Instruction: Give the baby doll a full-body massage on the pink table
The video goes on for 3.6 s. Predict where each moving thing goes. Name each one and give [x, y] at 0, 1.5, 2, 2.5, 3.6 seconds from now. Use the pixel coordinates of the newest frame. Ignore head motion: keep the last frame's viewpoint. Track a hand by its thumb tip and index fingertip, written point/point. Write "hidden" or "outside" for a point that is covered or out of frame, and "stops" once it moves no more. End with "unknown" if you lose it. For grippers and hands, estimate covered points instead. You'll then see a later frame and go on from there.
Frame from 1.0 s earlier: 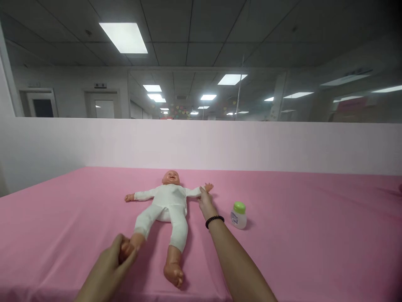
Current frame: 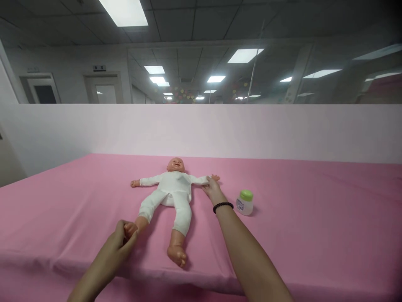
left hand: [140, 228]/[129, 236] [143, 220]/[136, 223] [165, 195]/[164, 191] [132, 222]/[124, 228] [156, 195]/[151, 193]

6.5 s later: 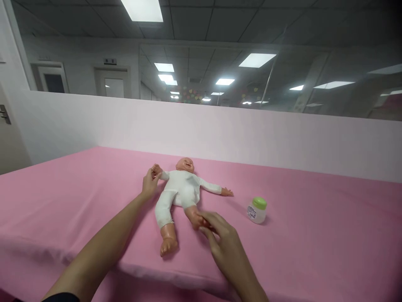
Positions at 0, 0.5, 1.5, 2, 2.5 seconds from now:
left hand: [160, 173]/[157, 171] [172, 183]/[175, 178] [155, 172]/[152, 171] [173, 182]/[175, 178] [157, 172]/[153, 171]
right hand: [206, 224]/[195, 220] [195, 203]/[182, 199] [211, 239]/[201, 231] [193, 199]/[185, 194] [212, 234]/[200, 235]

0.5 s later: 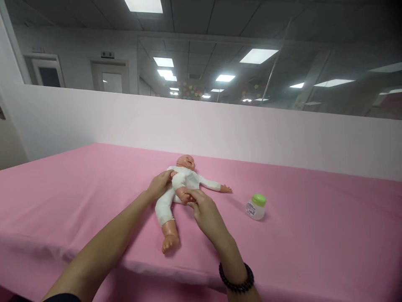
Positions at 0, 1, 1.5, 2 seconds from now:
left hand: [172, 181]/[176, 176] [154, 170]/[152, 169] [173, 180]/[175, 176] [156, 170]/[153, 169]
right hand: [196, 201]/[183, 197] [212, 237]/[201, 230] [194, 198]/[186, 192] [212, 232]/[201, 233]

